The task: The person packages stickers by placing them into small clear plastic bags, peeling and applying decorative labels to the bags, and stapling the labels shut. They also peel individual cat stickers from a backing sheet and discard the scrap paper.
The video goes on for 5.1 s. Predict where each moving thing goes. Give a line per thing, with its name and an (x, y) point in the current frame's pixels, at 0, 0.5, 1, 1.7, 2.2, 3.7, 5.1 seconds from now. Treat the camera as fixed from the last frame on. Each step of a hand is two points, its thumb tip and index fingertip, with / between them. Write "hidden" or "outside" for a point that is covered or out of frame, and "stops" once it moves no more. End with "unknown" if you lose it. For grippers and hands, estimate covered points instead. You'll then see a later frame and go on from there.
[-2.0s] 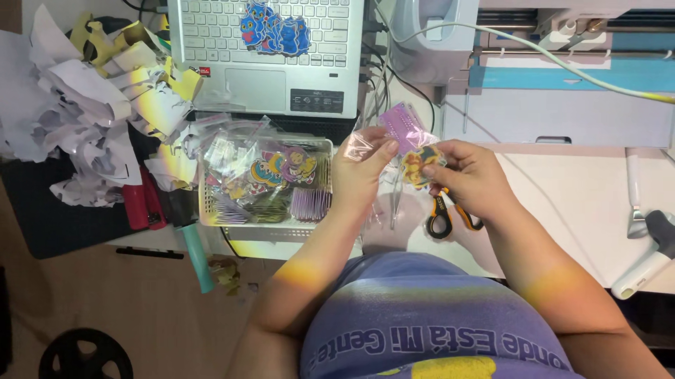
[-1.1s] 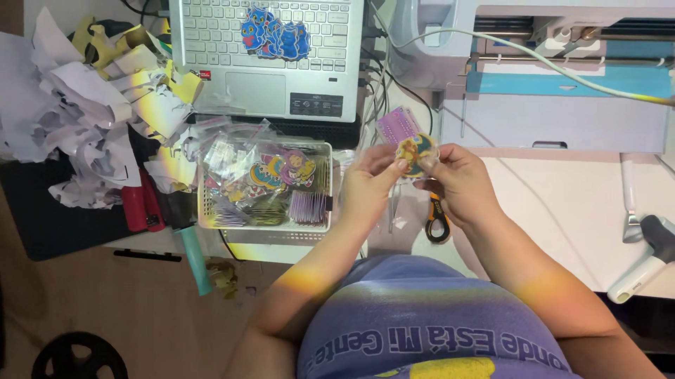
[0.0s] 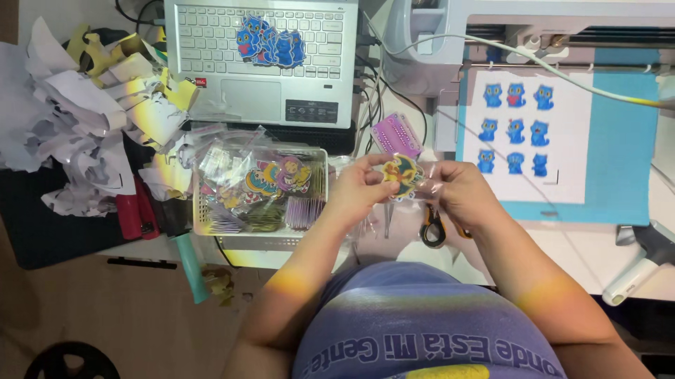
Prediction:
orange dragon stickers: (402, 175) (398, 180) (399, 192) (386, 213) (378, 215) (350, 193) (350, 193)
small clear plastic bag: (420, 182) (411, 183) (406, 186) (390, 205) (376, 202) (349, 185) (349, 185)
pink label card with white back: (395, 136) (395, 136) (395, 136) (395, 136) (384, 132) (438, 166) (440, 189)
left hand: (399, 186)/(392, 158) (396, 173)/(398, 166) (395, 177)/(401, 181) (390, 213)/(364, 184) (366, 204)/(357, 184) (427, 162)/(420, 145) (428, 172)/(428, 165)
right hand: (410, 182)/(424, 186) (411, 186)/(418, 181) (414, 191)/(412, 183) (418, 210)/(412, 203) (384, 151)/(395, 132) (441, 159)/(443, 146) (459, 160)/(452, 156)

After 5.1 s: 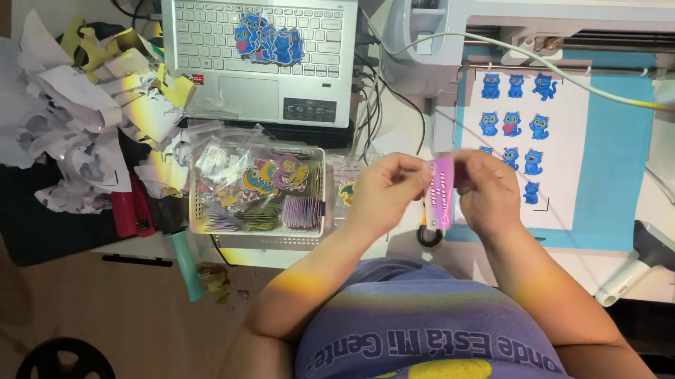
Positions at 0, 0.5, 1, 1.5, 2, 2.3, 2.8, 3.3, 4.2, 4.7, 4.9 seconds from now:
orange dragon stickers: (347, 193) (347, 193) (347, 193) (347, 193) (347, 193) (347, 193) (347, 193) (347, 193) (391, 218) (416, 233) (448, 234)
small clear plastic bag: (346, 184) (346, 184) (346, 184) (346, 184) (346, 184) (346, 184) (346, 184) (346, 184) (376, 193) (416, 221) (454, 227)
pink label card with white back: (440, 193) (431, 176) (432, 188) (434, 186) (427, 207) (427, 197) (433, 235) (416, 235) (411, 230) (420, 210) (439, 206)
left hand: (427, 175)/(427, 168) (411, 165)/(416, 161) (427, 173)/(424, 163) (425, 170)/(425, 164) (420, 169)/(416, 176) (414, 159)/(410, 168) (422, 201)/(422, 203) (401, 208)/(401, 214) (366, 194)/(347, 167) (403, 212)/(401, 213) (437, 213)/(436, 212)
right hand: (458, 163)/(451, 159) (425, 186)/(429, 182) (435, 166)/(430, 165) (441, 161)/(438, 163) (422, 183)/(419, 179) (432, 185)/(429, 186) (429, 214)/(424, 210) (433, 242)/(431, 239) (418, 232)/(418, 232) (424, 212)/(423, 207) (447, 207)/(444, 202)

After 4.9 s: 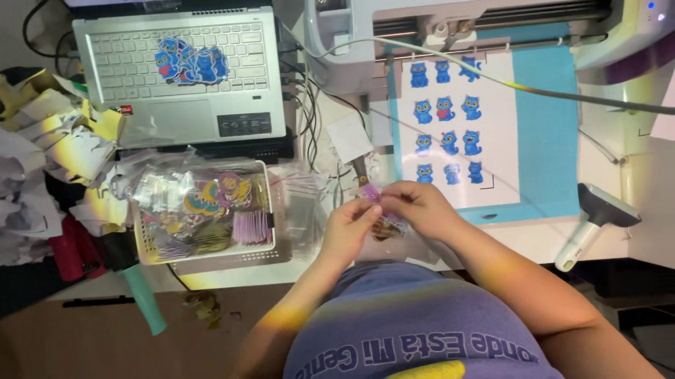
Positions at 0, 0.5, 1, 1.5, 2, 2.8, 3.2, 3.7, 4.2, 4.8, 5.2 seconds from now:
orange dragon stickers: (384, 227) (391, 240) (419, 206) (425, 246) (398, 316) (409, 275) (427, 252) (367, 242) (345, 234) (364, 226) (377, 213)
small clear plastic bag: (384, 220) (390, 229) (432, 200) (432, 239) (414, 309) (421, 264) (436, 239) (376, 233) (346, 226) (364, 221) (376, 206)
pink label card with white back: (377, 201) (385, 201) (418, 179) (426, 214) (399, 299) (404, 243) (420, 220) (351, 229) (315, 219) (316, 209) (317, 219)
orange and black scissors: (365, 181) (365, 181) (365, 181) (365, 181) (365, 181) (365, 181) (365, 181) (365, 181) (373, 183) (399, 182) (399, 182)
blue cutting mat with cat sticker sheet: (482, 128) (482, 128) (482, 128) (483, 168) (454, 246) (454, 246) (467, 171) (492, 155) (485, 160) stops
cutting machine front flap: hidden hidden hidden (476, 60) (466, 111) (490, 48) (478, 59) stops
left hand: (379, 208)/(379, 207) (392, 217)/(370, 196) (423, 185)/(424, 181) (434, 222)/(432, 223) (412, 308)/(395, 310) (422, 257)/(406, 265) (436, 234)/(426, 240) (369, 230)/(366, 223) (341, 214)/(340, 215) (349, 202)/(345, 199) (332, 210)/(336, 198)
right hand: (387, 200)/(385, 196) (597, 70)/(647, 38) (607, 53)/(641, 18) (499, 121)/(505, 95) (440, 146)/(436, 123) (462, 48)/(472, 39) (426, 148)/(442, 121) (443, 159)/(453, 135) (369, 206)/(368, 185) (377, 210)/(377, 204) (389, 201)/(392, 199)

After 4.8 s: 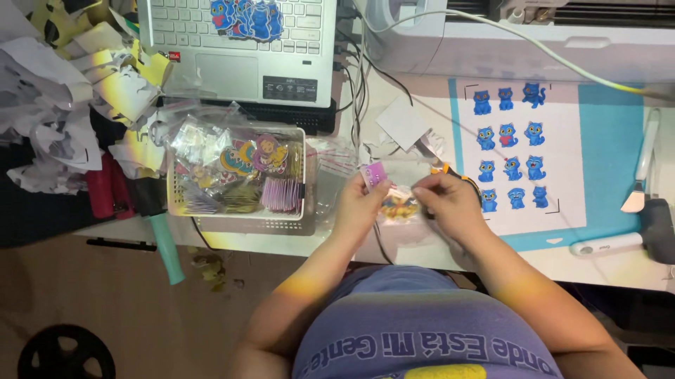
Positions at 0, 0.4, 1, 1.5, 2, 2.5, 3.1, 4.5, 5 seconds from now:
orange dragon stickers: (399, 208) (412, 199) (405, 202) (397, 204) (451, 190) hidden hidden hidden hidden
small clear plastic bag: (400, 203) (412, 191) (403, 190) (398, 192) (456, 177) (407, 179) hidden hidden hidden
pink label card with white back: (373, 175) (365, 189) (369, 181) (358, 201) (401, 190) (381, 197) stops
left hand: (389, 181)/(384, 177) (367, 188)/(372, 176) (358, 181)/(370, 164) (359, 203)/(361, 190) (407, 198)/(410, 194) (385, 181)/(398, 167) (396, 180)/(408, 174) (333, 162)/(345, 152) (349, 173)/(351, 164)
right hand: (414, 195)/(415, 188) (427, 188)/(430, 186) (426, 188)/(438, 171) (400, 208)/(422, 166) (447, 192)/(471, 157) (408, 198)/(406, 176) (405, 175)/(402, 169) (452, 129)/(447, 127) (461, 188)/(474, 148)

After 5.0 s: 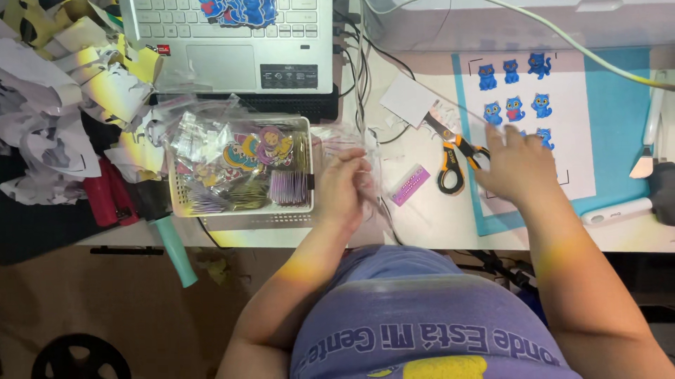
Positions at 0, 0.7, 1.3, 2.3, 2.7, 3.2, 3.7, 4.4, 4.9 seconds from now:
orange dragon stickers: hidden (441, 236) (470, 224) (450, 217) (440, 213) (434, 209) (435, 208) (435, 216) (436, 219)
small clear plastic bag: hidden (443, 229) (464, 213) (450, 209) (436, 204) (429, 198) (429, 197) (429, 206) (430, 208)
pink label card with white back: (408, 184) (432, 195) (446, 201) (436, 172) (428, 176) (423, 173) (423, 172) (419, 175) (418, 174)
orange and black scissors: (454, 147) (465, 153) (467, 131) stops
left hand: (360, 163)/(362, 154) (439, 188)/(466, 181) (413, 180)/(417, 182) (406, 199)/(413, 188) (394, 208)/(407, 193) (391, 208)/(405, 188) (391, 208)/(406, 193) (388, 206)/(397, 192) (389, 207)/(398, 191)
right hand: (474, 170)/(485, 128) (445, 220)/(444, 214) (471, 216)/(470, 212) (454, 198)/(457, 190) (441, 190)/(444, 182) (430, 186)/(439, 166) (440, 185)/(431, 176) (433, 185)/(440, 161) (437, 188)/(444, 164)

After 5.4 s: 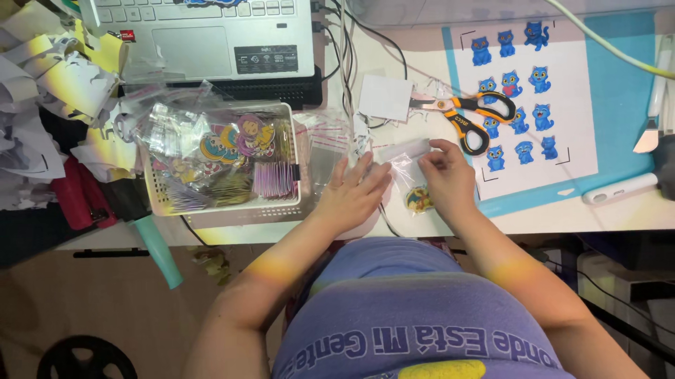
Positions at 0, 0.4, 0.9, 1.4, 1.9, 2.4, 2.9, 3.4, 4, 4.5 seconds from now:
right hand: (424, 162)/(432, 145) (421, 165)/(431, 149) (420, 167)/(431, 148) (425, 169)/(441, 140) (427, 169)/(434, 156) (427, 168)/(426, 159) (427, 166)/(424, 157) (428, 165)/(424, 155) (428, 166)/(424, 156) (407, 170)/(406, 153)

